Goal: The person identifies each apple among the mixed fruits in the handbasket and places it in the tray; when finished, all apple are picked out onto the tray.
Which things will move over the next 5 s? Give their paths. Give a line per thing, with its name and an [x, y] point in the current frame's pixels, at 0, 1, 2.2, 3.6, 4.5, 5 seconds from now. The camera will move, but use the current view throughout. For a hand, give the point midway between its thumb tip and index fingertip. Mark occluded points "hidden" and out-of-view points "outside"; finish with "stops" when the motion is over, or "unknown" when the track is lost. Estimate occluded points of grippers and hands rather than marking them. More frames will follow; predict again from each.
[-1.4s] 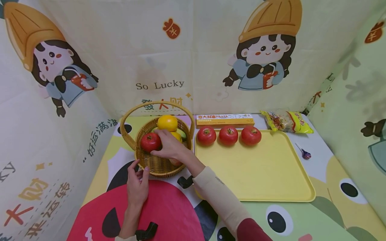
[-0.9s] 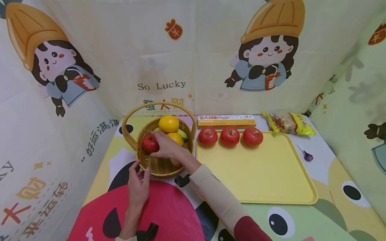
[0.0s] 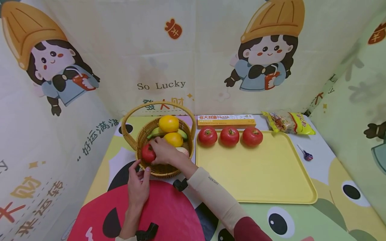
red apple: [150, 153] [150, 156] [167, 148] [217, 137] [259, 126] [275, 129]
right hand: [148, 155] [147, 158] [164, 149] [215, 139] [260, 124] [278, 127]

